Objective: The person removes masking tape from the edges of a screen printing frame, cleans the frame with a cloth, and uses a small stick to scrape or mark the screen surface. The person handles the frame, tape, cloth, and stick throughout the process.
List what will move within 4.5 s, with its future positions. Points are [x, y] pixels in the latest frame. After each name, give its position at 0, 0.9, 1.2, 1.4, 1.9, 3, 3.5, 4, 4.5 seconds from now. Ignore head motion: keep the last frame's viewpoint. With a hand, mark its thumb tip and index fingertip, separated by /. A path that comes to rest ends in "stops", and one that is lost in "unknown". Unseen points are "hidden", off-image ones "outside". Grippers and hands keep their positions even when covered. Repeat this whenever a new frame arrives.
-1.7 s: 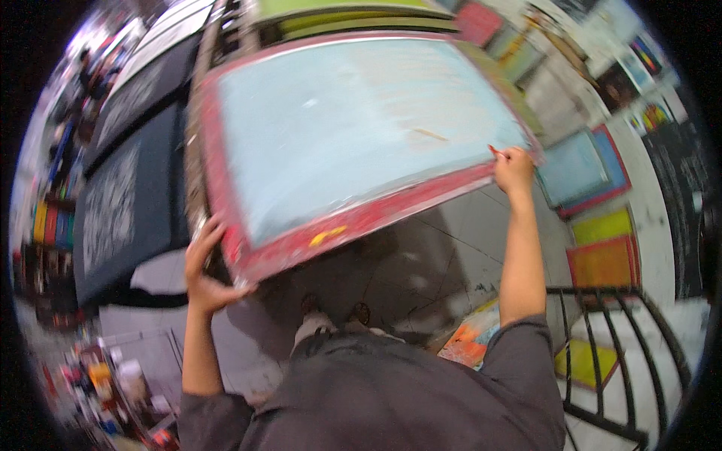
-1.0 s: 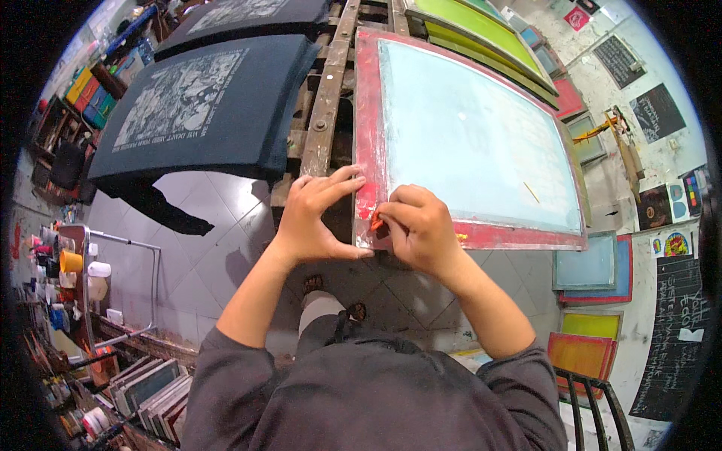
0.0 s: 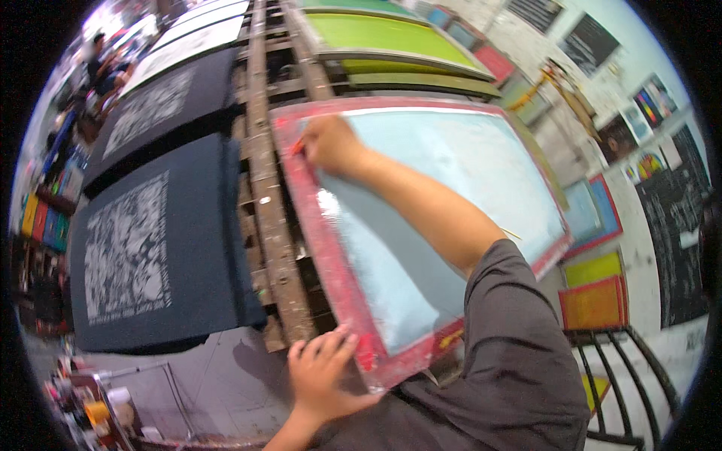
red-framed printing screen with light blue mesh: [423, 220] [453, 208] [457, 203] [458, 202] [446, 203] [446, 203] [446, 203] [465, 207] [455, 223]
small orange rag: [298, 148] [558, 238] [526, 271] [541, 245] [554, 229] [561, 232] [556, 235] [554, 230] [549, 231]
left hand: [378, 390]/[356, 338] [352, 392]/[341, 372] [397, 364]/[394, 342] [412, 360]/[408, 338] [430, 347]/[418, 337] [356, 126]/[315, 105] [370, 130]/[325, 110] [288, 180]/[255, 153] [290, 343]/[285, 320]
right hand: [311, 147]/[311, 151] [563, 240]/[560, 244] [526, 274]/[529, 276] [545, 247]/[543, 247] [558, 234]/[558, 234] [565, 238]/[563, 238] [560, 240]/[559, 241] [558, 234]/[555, 235] [548, 239]/[545, 236]

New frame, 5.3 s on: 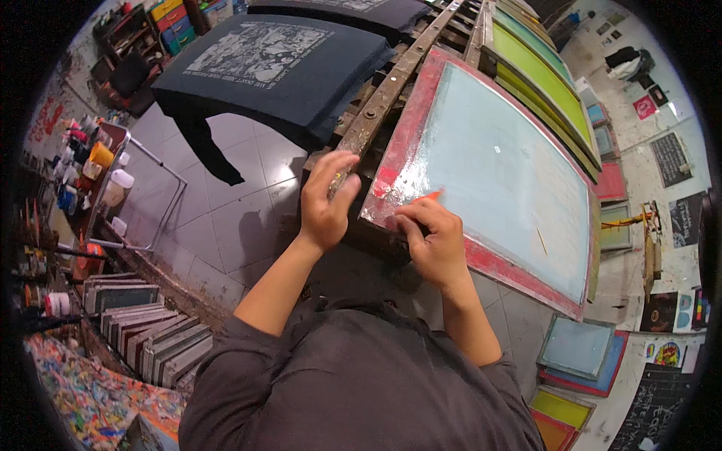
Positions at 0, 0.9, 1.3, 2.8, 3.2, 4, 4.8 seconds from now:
small orange rag: [433, 196] [331, 155] stops
thin wooden stick: [541, 241] [541, 241] [541, 241] [376, 213] [379, 205] [394, 213] [388, 197]
left hand: [359, 183]/[361, 163] [330, 188]/[335, 164] [317, 187]/[316, 158] [362, 232]/[372, 219] [359, 229]/[370, 219] [383, 202]/[385, 196] [374, 190]/[373, 188]
right hand: [408, 218]/[405, 211] [550, 263]/[556, 261] [549, 249]/[555, 247] [383, 243]/[384, 237] [383, 235]/[383, 229] [396, 237]/[399, 233] [383, 219]/[386, 219]

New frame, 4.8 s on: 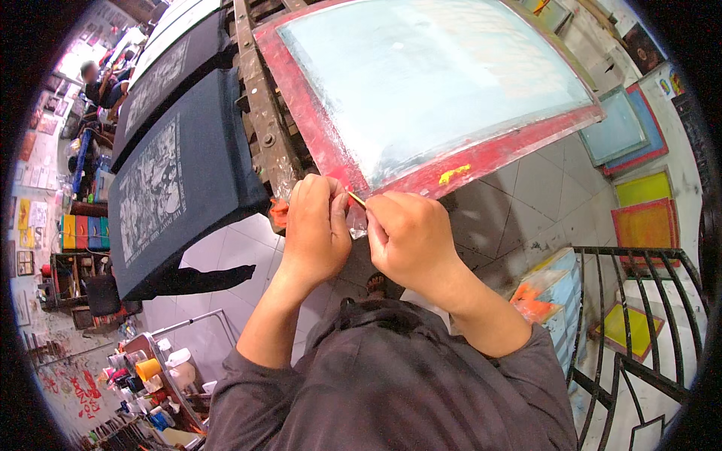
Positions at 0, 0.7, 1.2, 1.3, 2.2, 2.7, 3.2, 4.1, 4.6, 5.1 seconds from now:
red-framed printing screen with light blue mesh: [423, 79] [423, 79] [423, 79] [423, 79] [423, 79] [423, 79] [423, 79] [423, 79] [419, 67] outside
thin wooden stick: [357, 198] [363, 196] [369, 190] [375, 190] [387, 173] [385, 171] [386, 175] [385, 173] [384, 171] hidden
small scrap of clear tape: hidden hidden hidden hidden [304, 189] [277, 188] [251, 188] [257, 220] [225, 241] [233, 262]
left hand: [341, 198]/[338, 198] [348, 197]/[328, 199] [353, 187]/[336, 190] [352, 183]/[338, 192] [299, 188]/[304, 197] [353, 177]/[343, 178] [246, 193]/[258, 194] [254, 218]/[248, 199] [223, 250]/[221, 240] [227, 243]/[226, 233]
right hand: [374, 215]/[376, 213] [377, 206]/[378, 205] [385, 195]/[382, 194] [389, 194]/[386, 194] [401, 177]/[400, 180] [399, 175]/[397, 177] [399, 178]/[398, 179] [398, 177]/[397, 180] [373, 231]/[377, 190] [440, 119]/[466, 62]

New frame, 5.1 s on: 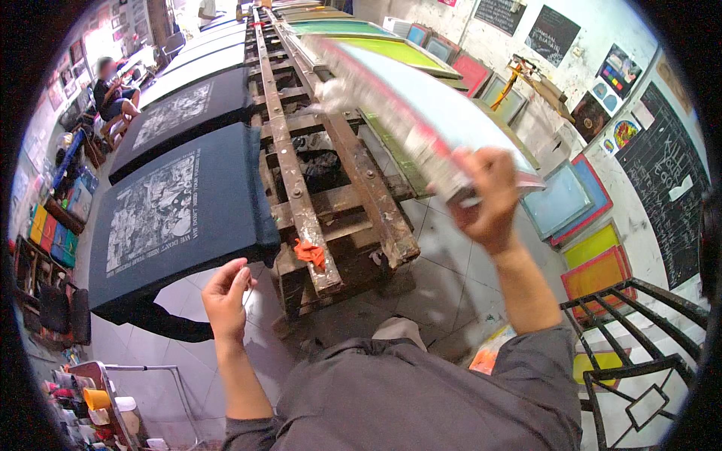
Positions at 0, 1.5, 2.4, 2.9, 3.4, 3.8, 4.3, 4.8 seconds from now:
red-framed printing screen with light blue mesh: [423, 107] [490, 117] [452, 147] [429, 146] [428, 150] [420, 140] stops
thin wooden stick: hidden hidden hidden hidden hidden [386, 207] [455, 177] [502, 183]
crumpled wad of whitish tape: [335, 95] [384, 147] [289, 218] [328, 365] [292, 359] [252, 299] [214, 214] [213, 210]
left hand: [247, 269]/[246, 260] [372, 147]/[364, 144] [234, 231]/[228, 211] [288, 377]/[265, 359] [267, 367]/[252, 352] [243, 306]/[225, 291] [204, 223]/[202, 220] [167, 242]/[154, 241]
right hand: [441, 185]/[459, 155] [498, 147]/[518, 121] [408, 198]/[412, 187] [390, 236]/[390, 219] [387, 245]/[381, 213] [390, 243]/[387, 218] [456, 202]/[456, 187] [503, 200]/[500, 189]

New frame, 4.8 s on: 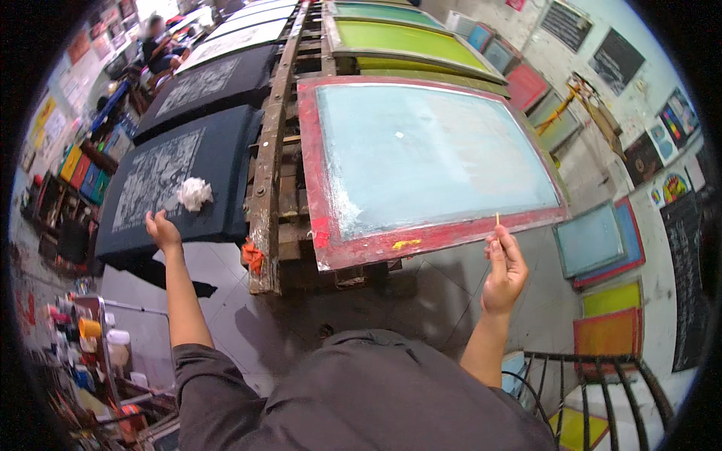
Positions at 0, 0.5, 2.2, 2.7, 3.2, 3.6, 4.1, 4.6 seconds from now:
thin wooden stick: [498, 221] [285, 342] hidden [92, 286] [173, 312] [179, 303] [190, 289] [204, 271]
white cleaning cloth: hidden hidden [112, 372] [107, 334] [129, 262] [211, 175] [248, 194] [231, 187]
left hand: [162, 212]/[154, 208] [216, 369]/[222, 363] [117, 374]/[124, 382] [110, 335]/[110, 332] [119, 265]/[124, 255] [185, 182]/[186, 170] [226, 202]/[234, 184] [222, 204]/[225, 186]
right hand: [492, 243]/[493, 227] [315, 353]/[297, 349] [92, 307]/[93, 306] [92, 288]/[94, 286] [171, 318]/[175, 312] [209, 318]/[213, 311] [203, 278]/[202, 271] [204, 271]/[202, 263]

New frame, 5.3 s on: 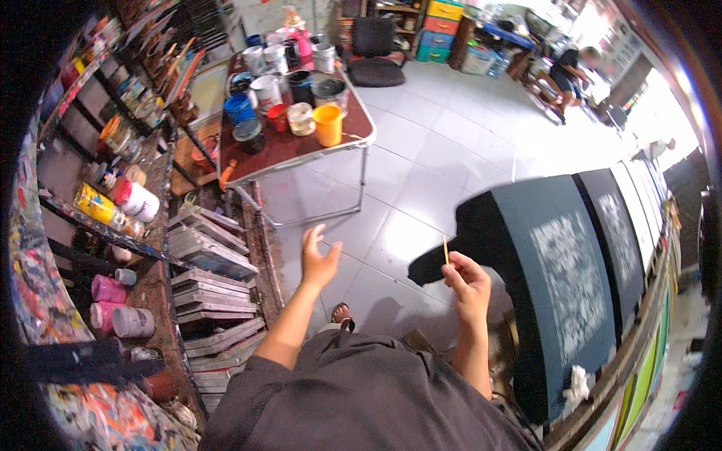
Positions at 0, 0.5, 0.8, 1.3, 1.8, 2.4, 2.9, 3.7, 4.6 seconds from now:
thin wooden stick: [446, 250] hidden hidden hidden hidden [524, 265] outside outside hidden
left hand: [338, 246]/[323, 227] [256, 226]/[246, 223] [270, 184]/[260, 182] [284, 161]/[278, 157] [297, 161]/[296, 155] [425, 256]/[433, 248] [518, 427]/[526, 425] outside outside
right hand: [444, 267]/[447, 257] [353, 122]/[353, 120] [327, 126]/[328, 129] [330, 137]/[330, 137] [345, 129]/[343, 128] [519, 279]/[517, 269] outside outside outside

